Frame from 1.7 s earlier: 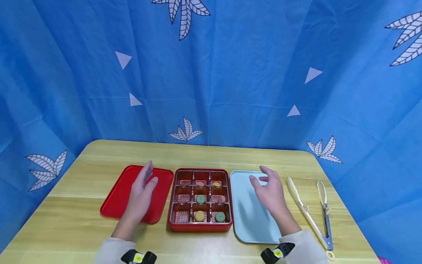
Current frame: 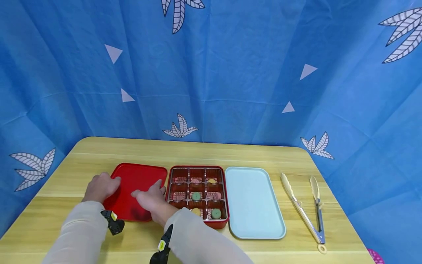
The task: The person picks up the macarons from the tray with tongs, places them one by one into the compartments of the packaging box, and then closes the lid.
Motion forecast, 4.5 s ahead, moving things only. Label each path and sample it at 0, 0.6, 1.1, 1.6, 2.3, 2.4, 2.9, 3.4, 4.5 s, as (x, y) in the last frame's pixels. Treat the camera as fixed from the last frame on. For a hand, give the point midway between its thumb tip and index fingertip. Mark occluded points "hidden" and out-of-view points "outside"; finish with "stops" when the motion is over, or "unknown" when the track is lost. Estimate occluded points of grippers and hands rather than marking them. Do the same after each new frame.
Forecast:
red square box lid: (134, 191) (128, 193) (121, 189) (141, 163) (185, 154) (190, 155) (200, 173) (200, 186) (199, 193)
left hand: (117, 184) (105, 181) unknown
right hand: (150, 185) (150, 183) (148, 179) (169, 151) (219, 145) (223, 147) (229, 170) (228, 189) (225, 181)

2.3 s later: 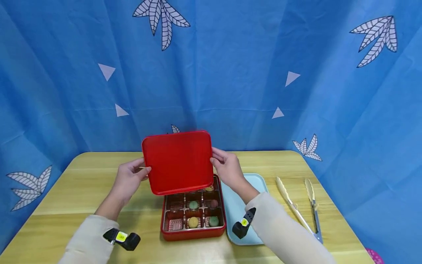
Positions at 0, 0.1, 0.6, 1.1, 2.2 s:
red square box lid: (178, 162) (183, 162) (193, 180) (194, 193) (193, 200)
left hand: (155, 162) (158, 165) (167, 181) (172, 195) (174, 191)
right hand: (211, 152) (215, 153) (222, 175) (222, 194) (219, 187)

